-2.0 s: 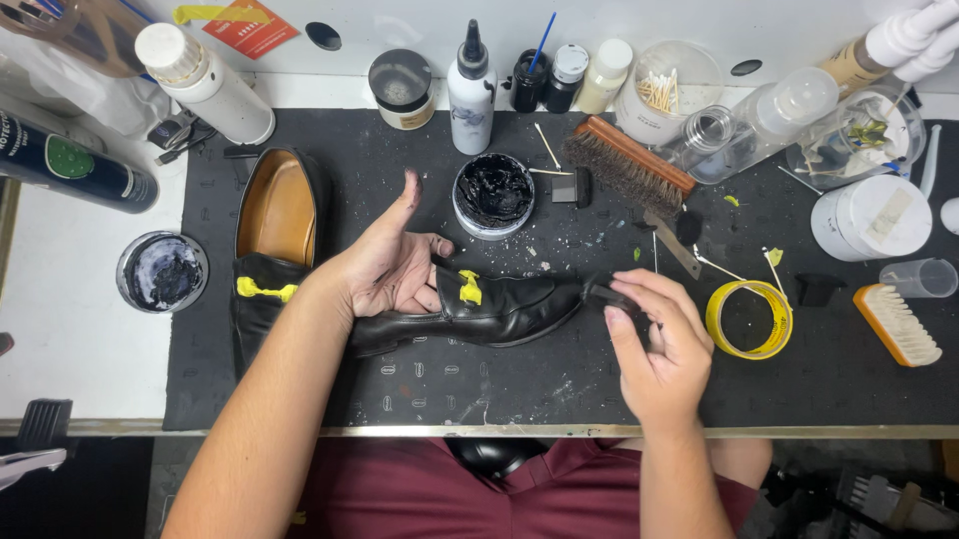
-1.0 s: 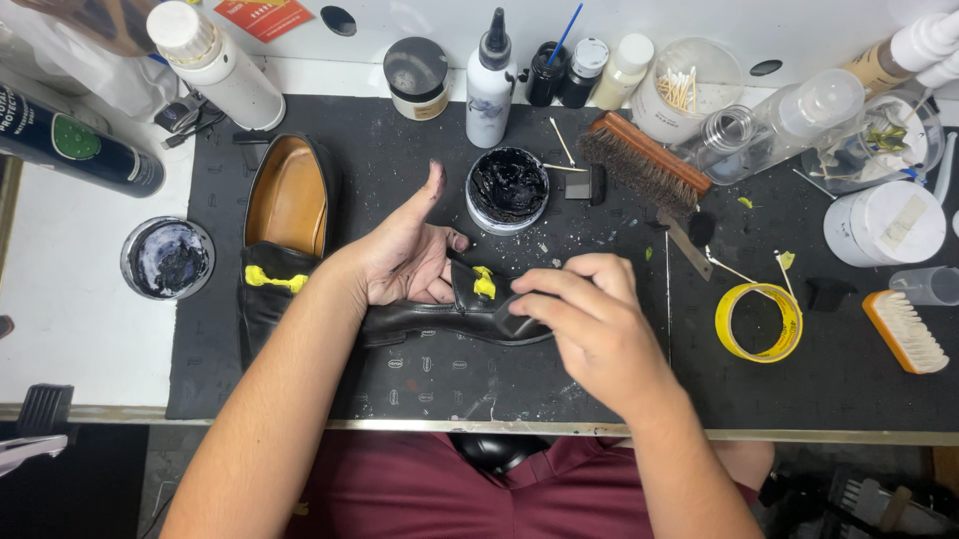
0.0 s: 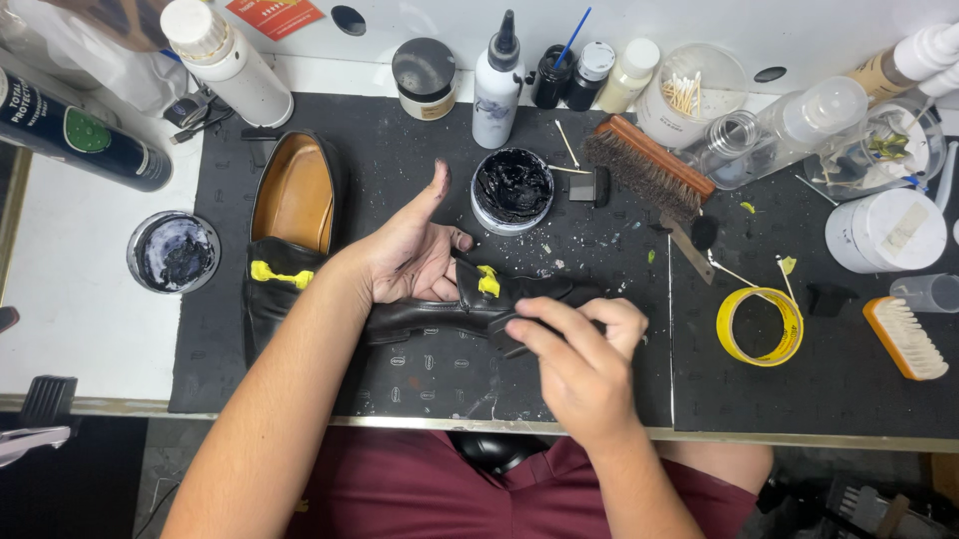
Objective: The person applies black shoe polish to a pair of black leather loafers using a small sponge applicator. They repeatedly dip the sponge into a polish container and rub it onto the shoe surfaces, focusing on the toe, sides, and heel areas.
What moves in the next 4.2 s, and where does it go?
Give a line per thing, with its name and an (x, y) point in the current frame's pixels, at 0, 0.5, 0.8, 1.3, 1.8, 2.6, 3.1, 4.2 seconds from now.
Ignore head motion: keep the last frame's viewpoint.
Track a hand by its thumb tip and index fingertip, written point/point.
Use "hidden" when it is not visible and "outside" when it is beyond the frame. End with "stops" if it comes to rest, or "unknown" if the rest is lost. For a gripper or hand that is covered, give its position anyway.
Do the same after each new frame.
black leather loafer with yellow-taped buckle: (475, 305) (482, 314) (484, 320) (485, 325) (487, 320) (486, 322) (466, 334) (480, 313)
small black sponge applicator: (511, 334) (655, 309) (660, 308) (605, 321) (601, 326) (621, 303) (655, 356) (591, 360)
left hand: (431, 160)/(466, 245) (453, 277)/(465, 284) (413, 312)/(460, 295) (424, 302)/(466, 297) (418, 304)/(465, 294) (420, 307)/(465, 298) (391, 283)/(450, 286) (481, 281)/(472, 270)
right hand: (543, 333)/(526, 324) (655, 321)/(667, 301) (657, 319)/(659, 302) (601, 323)/(616, 305) (595, 333)/(608, 316) (615, 316)/(625, 299) (654, 369)/(660, 349) (589, 376)/(595, 353)

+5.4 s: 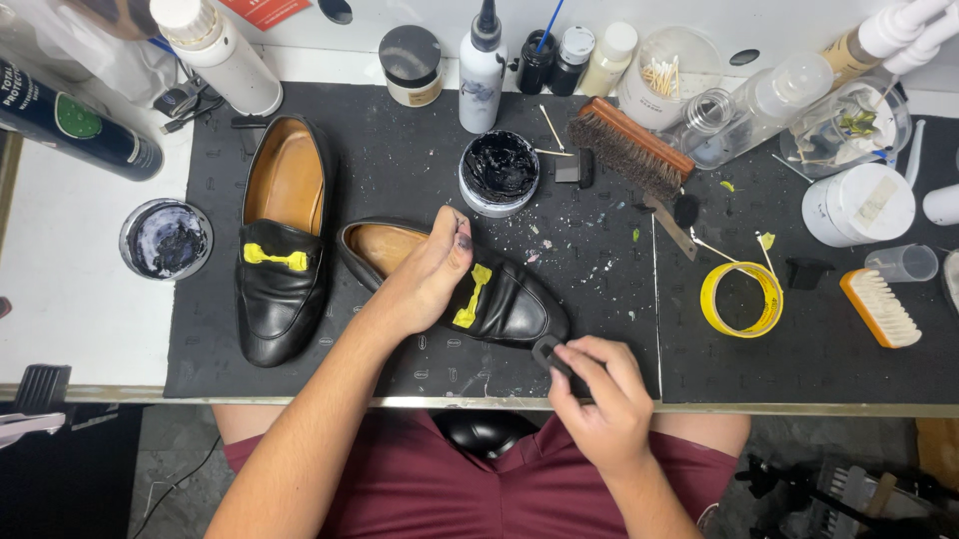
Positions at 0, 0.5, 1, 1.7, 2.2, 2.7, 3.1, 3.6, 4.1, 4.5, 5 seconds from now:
black leather loafer with yellow-taped buckle: (469, 290) (465, 291) (452, 287) (413, 298) (388, 308) (383, 313) (387, 311) (377, 315) (388, 317) (403, 315) (448, 294)
small black sponge applicator: (557, 362) (614, 309) (571, 212) (500, 164) (504, 254) (412, 336) (434, 308) (479, 243) (486, 246) (459, 298) (579, 341)
left hand: (466, 239)/(465, 247) (401, 261)/(443, 265) (474, 416)/(452, 327) (404, 444)/(448, 339) (213, 330)/(371, 228) (211, 329)/(358, 218) (215, 334)/(361, 219) (224, 355)/(362, 224) (257, 367)/(371, 230) (243, 339)/(363, 227) (346, 415)/(348, 288)
right hand: (561, 366)/(568, 346) (615, 324)/(622, 305) (573, 228)/(579, 206) (506, 166)/(506, 148) (508, 265)/(509, 239) (432, 335)/(428, 313) (452, 305)/(450, 285) (483, 251)/(479, 231) (496, 259)/(492, 234) (465, 313)/(465, 295) (586, 350)/(586, 343)

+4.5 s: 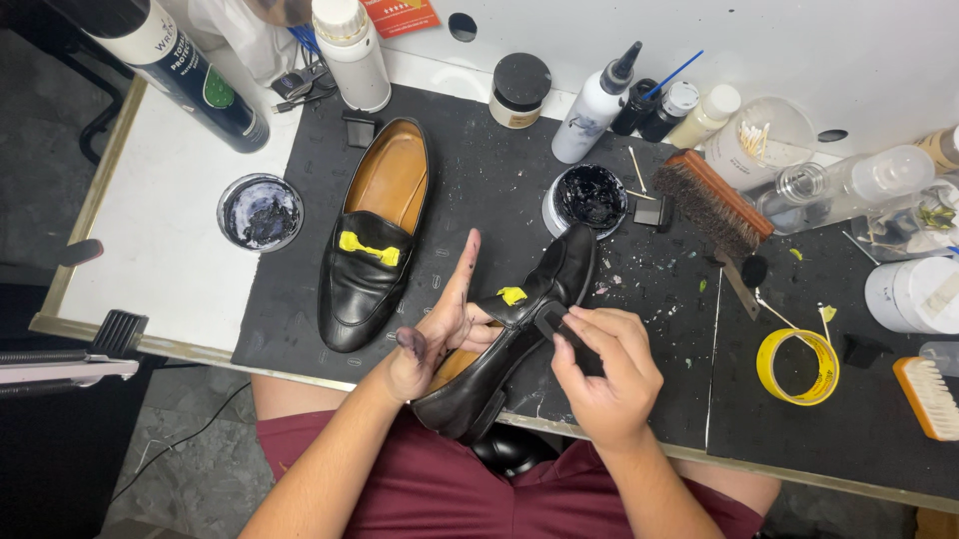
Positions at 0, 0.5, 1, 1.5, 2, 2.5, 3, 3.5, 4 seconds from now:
black leather loafer with yellow-taped buckle: (511, 332) (540, 316) (560, 323) (560, 314) (528, 333) (521, 329) (526, 331) (541, 327) (537, 346)
small black sponge applicator: (559, 323) (650, 381) (673, 356) (685, 331) (645, 253) (600, 198) (632, 241) (648, 284) (640, 281)
left hand: (382, 334)/(469, 240) (466, 422)/(444, 295) (563, 458)/(488, 344) (500, 286)/(443, 187) (427, 364)/(444, 270) (492, 417)/(435, 309) (491, 396)/(427, 327) (514, 393)/(453, 304) (485, 323)/(478, 283)
right hand: (559, 338)/(569, 322) (656, 391)/(657, 384) (685, 368)/(683, 348) (691, 342)/(690, 326) (649, 260)/(647, 244) (600, 207)/(605, 189) (638, 251)/(643, 233) (654, 292)/(659, 276) (640, 294)/(647, 279)

